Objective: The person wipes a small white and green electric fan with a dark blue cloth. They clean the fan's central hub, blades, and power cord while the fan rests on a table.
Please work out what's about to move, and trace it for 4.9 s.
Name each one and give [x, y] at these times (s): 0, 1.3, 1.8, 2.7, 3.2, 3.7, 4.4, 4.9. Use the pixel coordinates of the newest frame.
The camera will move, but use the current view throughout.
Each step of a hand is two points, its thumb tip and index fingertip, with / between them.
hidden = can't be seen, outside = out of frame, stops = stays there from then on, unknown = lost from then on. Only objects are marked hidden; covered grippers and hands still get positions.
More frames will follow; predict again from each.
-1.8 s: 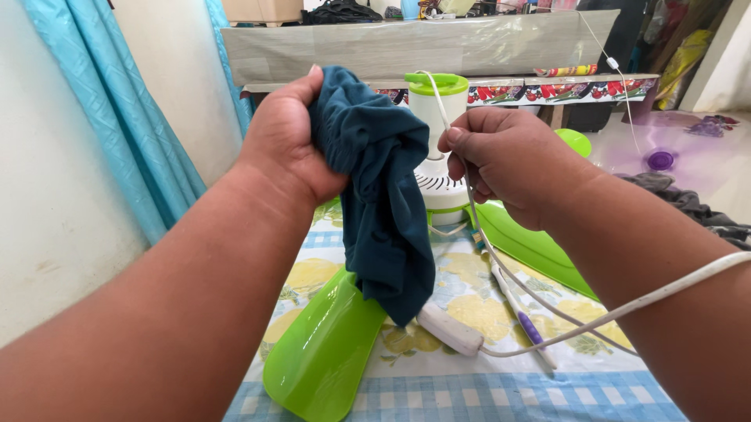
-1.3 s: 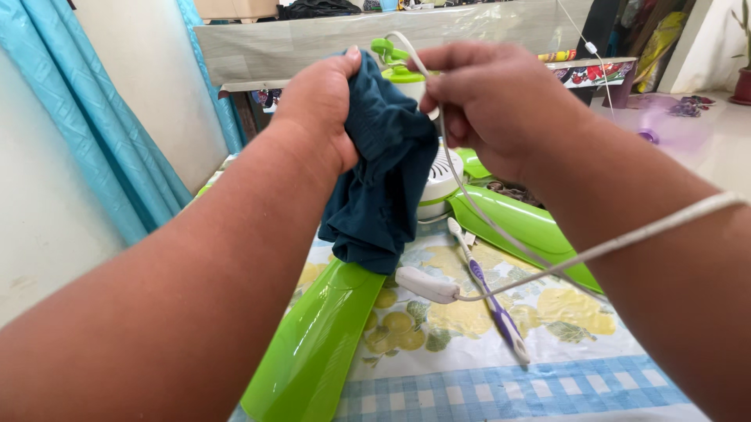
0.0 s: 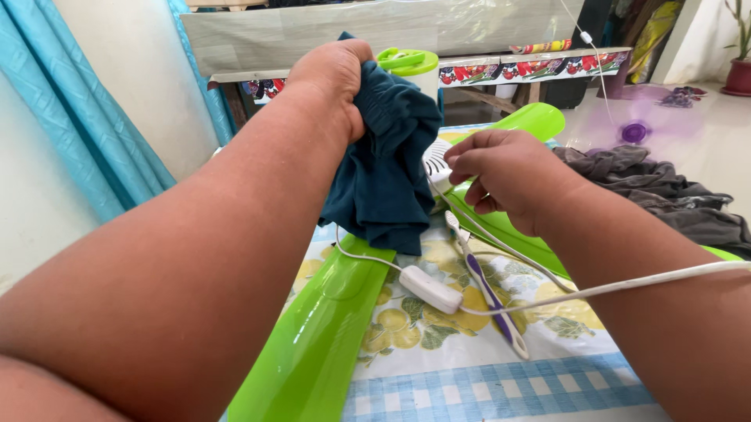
dark blue cloth: [385, 158] [407, 166] [368, 182] [385, 187] [374, 199] [360, 179] [370, 196] [366, 194]
white and green electric fan: [439, 164] [465, 179] [436, 165] [453, 180] [444, 192] [435, 189] [441, 191] [442, 189]
white power cord with switch: [431, 290] [463, 332] [444, 325] [448, 337] [443, 352] [446, 350] [444, 340] [446, 342]
left hand: [370, 48]/[368, 55] [385, 43]/[366, 41] [311, 37]/[293, 40] [337, 53]/[343, 50] [376, 61]/[392, 52] [311, 38]/[320, 24] [393, 48]/[401, 41] [387, 57]/[394, 52]
right hand: [456, 163]/[450, 161] [407, 103]/[426, 49] [402, 106]/[415, 51] [415, 110]/[422, 60] [412, 122]/[414, 82] [417, 130]/[421, 93] [415, 137]/[415, 90] [420, 143]/[421, 96]

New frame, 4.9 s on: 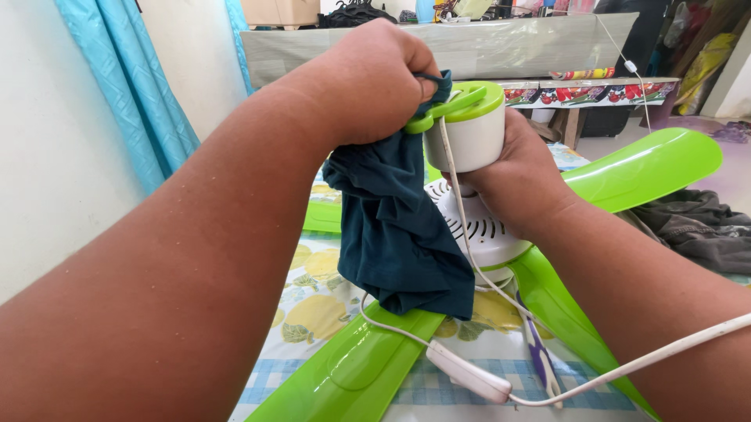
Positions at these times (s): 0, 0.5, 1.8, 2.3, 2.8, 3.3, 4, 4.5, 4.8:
dark blue cloth: [397, 217] [398, 195] [417, 216] [413, 223] [408, 218] [407, 222] [417, 222] [410, 226] [412, 214]
white and green electric fan: [475, 220] [476, 218] [485, 229] [483, 230] [482, 228] [482, 225] [486, 227] stops
left hand: [427, 91]/[433, 86] [393, 42]/[396, 32] [451, 79]/[436, 62] [432, 104]/[416, 113] [433, 96]/[429, 90] [408, 105]/[430, 85] [449, 89]/[459, 73] [422, 95]/[445, 87] [451, 94]/[466, 89]
right hand: [453, 171]/[456, 126] [444, 158]/[447, 144] [441, 168]/[438, 139] [443, 173]/[441, 147] [451, 173]/[449, 137] [451, 171]/[453, 132] stops

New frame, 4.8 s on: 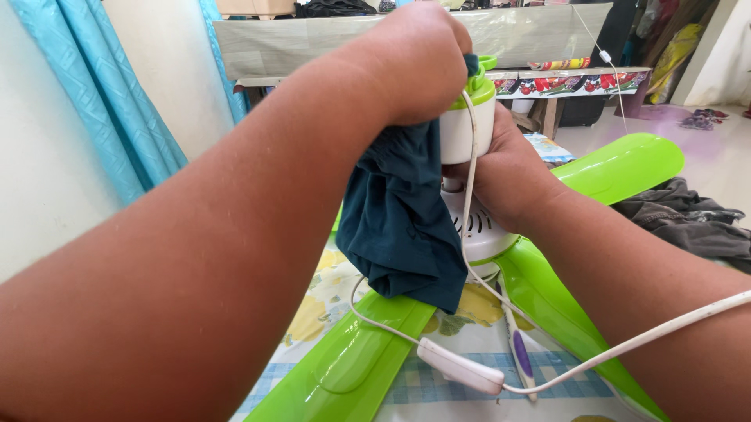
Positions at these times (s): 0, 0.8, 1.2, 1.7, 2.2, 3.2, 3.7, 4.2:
dark blue cloth: [401, 205] [417, 233] [430, 252] [408, 210] [422, 231] [407, 223] [449, 231] [432, 266]
white and green electric fan: [478, 219] [480, 219] [478, 220] [479, 220] [486, 217] [476, 220] [493, 221] [476, 224]
left hand: [440, 81]/[454, 75] [461, 91]/[447, 78] [442, 153]/[442, 136] [395, 59]/[402, 77] [441, 114]/[417, 83] [400, 100]/[396, 115] [461, 120]/[454, 121] [460, 186]/[445, 183]
right hand: [440, 162]/[441, 115] [441, 163]/[446, 113] [443, 162]/[450, 114] [447, 164]/[449, 117] [449, 159]/[458, 120] [443, 160]/[451, 120] [441, 157]/[440, 109] [439, 156]/[446, 115]

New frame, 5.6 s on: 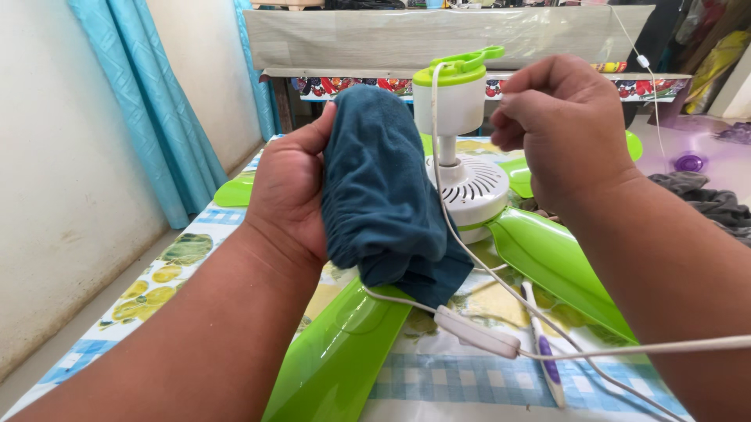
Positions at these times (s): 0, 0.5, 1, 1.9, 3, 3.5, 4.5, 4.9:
dark blue cloth: [385, 193] [478, 198] [518, 178] [507, 206] [516, 206] [509, 208] [519, 198] [529, 195]
white power cord with switch: [478, 332] [478, 332] [547, 390] [547, 408] [548, 405] [540, 406] stops
left hand: [332, 103]/[381, 110] [418, 93]/[438, 104] [442, 115]/[449, 106] [449, 129]/[454, 103] [457, 143]/[458, 106] [454, 145]/[457, 107] [448, 137]/[457, 111] [447, 137]/[454, 106]
right hand: [506, 97]/[507, 92] [499, 91]/[479, 101] [643, 39]/[591, 53] [452, 86]/[460, 80] [463, 97]/[465, 87] [455, 89]/[458, 80] [456, 92]/[469, 79] [458, 101]/[470, 82]

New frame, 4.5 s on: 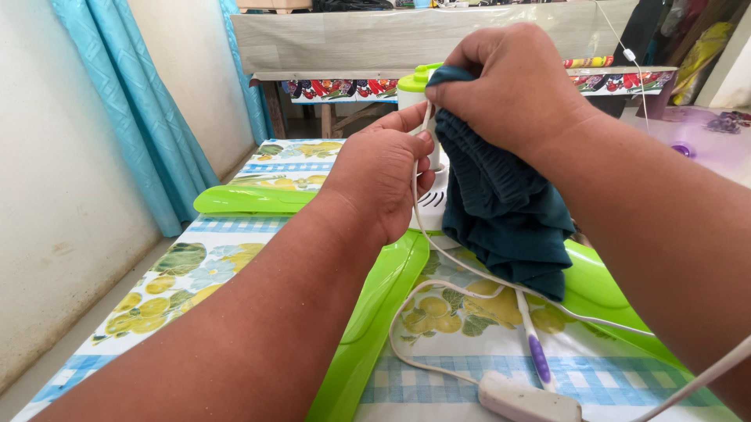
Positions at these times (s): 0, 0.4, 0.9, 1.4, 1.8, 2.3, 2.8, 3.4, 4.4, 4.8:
dark blue cloth: [502, 193] [512, 190] [510, 188] [522, 181] [519, 206] [515, 196] [517, 196] [528, 193] [505, 215] [511, 206]
left hand: [431, 135]/[439, 109] [430, 135]/[435, 104] [432, 136]/[436, 103] [437, 142]/[439, 103] [431, 149]/[433, 112] [435, 147]/[436, 110] [442, 148]/[441, 108] [420, 143]/[427, 131] [426, 130]/[434, 104] [436, 142]/[436, 110]
right hand: [436, 90]/[449, 77] [439, 99]/[450, 79] [441, 94]/[450, 75] [442, 86]/[455, 67] [433, 132]/[430, 114] [436, 105]/[433, 88] [439, 89]/[439, 75] [490, 86]/[484, 85] [432, 117]/[430, 107] [438, 89]/[438, 84]

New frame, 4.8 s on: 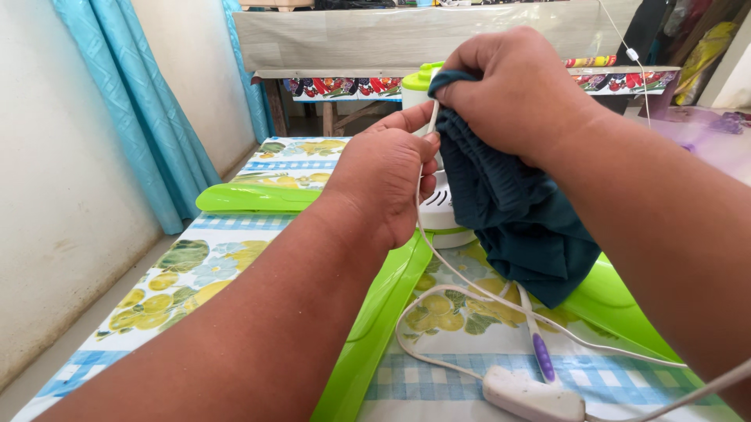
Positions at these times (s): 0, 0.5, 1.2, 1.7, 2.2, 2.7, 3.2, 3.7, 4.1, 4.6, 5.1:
dark blue cloth: [514, 205] [522, 179] [489, 177] [289, 142] [256, 171] [357, 197] [443, 193] [457, 206] [440, 206] [442, 207] [448, 205]
white power cord with switch: [534, 395] [547, 401] [534, 394] [534, 394] [521, 392] [527, 395] [526, 403] [527, 403] [526, 402] [529, 405] [539, 411]
left hand: [439, 141]/[439, 109] [430, 135]/[434, 110] [433, 79]/[460, 92] outside [160, 25]/[186, 40] [350, 87]/[361, 92] [457, 99]/[459, 104] [458, 111]/[456, 114] [446, 105]/[442, 106] [451, 113]/[448, 105] [457, 122]/[446, 75]
right hand: [442, 88]/[442, 83] [520, 46]/[500, 60] [507, 54]/[481, 65] [421, 98]/[399, 90] [431, 97]/[407, 99] [479, 100]/[469, 107] [466, 118]/[447, 110] [474, 97]/[461, 91] [471, 100]/[460, 101] [479, 100]/[470, 98] [489, 97]/[470, 84]

